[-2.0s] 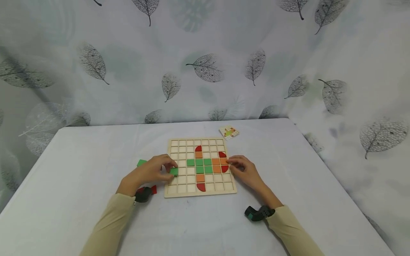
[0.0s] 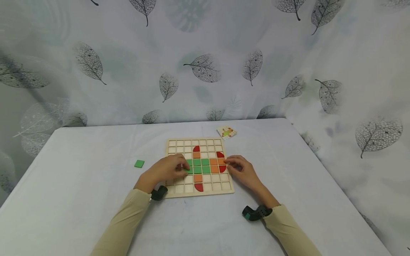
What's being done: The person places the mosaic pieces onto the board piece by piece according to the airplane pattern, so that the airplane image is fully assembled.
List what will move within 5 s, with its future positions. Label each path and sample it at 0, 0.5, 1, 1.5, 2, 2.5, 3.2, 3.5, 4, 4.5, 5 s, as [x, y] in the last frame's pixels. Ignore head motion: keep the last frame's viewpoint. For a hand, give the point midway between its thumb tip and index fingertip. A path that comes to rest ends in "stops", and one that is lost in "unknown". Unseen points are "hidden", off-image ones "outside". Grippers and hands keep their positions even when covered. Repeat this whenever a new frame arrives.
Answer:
red quarter-circle tile: [151, 190] [151, 190] [151, 190] [151, 190] [151, 190] [150, 189] [151, 186] [153, 183] [161, 175] [168, 169] [174, 165]
left hand: [189, 173] [182, 172] [171, 173] [162, 178] [159, 189] [154, 191] [155, 188] [157, 185] [165, 178] [173, 172] [179, 167]

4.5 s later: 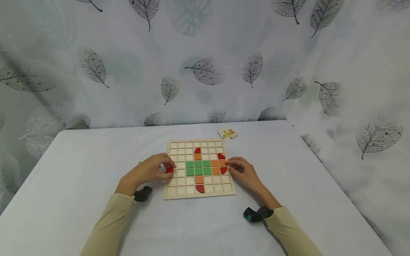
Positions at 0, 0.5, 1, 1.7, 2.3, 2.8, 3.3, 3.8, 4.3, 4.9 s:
red quarter-circle tile: [169, 171] [175, 166] [180, 165] stops
left hand: [174, 173] [180, 169] [183, 167] [183, 166] [179, 167] [170, 169] [160, 169] [154, 167] [146, 168] [145, 168]

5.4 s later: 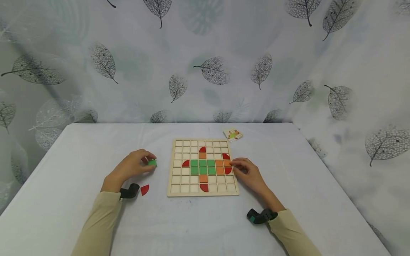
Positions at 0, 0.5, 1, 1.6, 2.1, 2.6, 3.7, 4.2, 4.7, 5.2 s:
green square tile: [152, 164] [158, 165] [164, 166] [174, 167] [182, 169] [185, 170] stops
left hand: [155, 164] [162, 166] [168, 168] [178, 169] [186, 171] [186, 173] [180, 173] [169, 175] [159, 181] [152, 188]

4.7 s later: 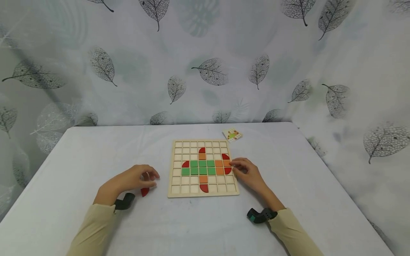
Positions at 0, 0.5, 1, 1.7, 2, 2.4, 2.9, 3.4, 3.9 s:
red quarter-circle tile: [145, 191] [145, 190] [148, 188] [150, 185] [151, 184] [156, 180] [166, 177] [171, 173] [177, 172]
left hand: [158, 183] [152, 189] [152, 189] [152, 187] [154, 186] [159, 183] [169, 180] [174, 176] [179, 174]

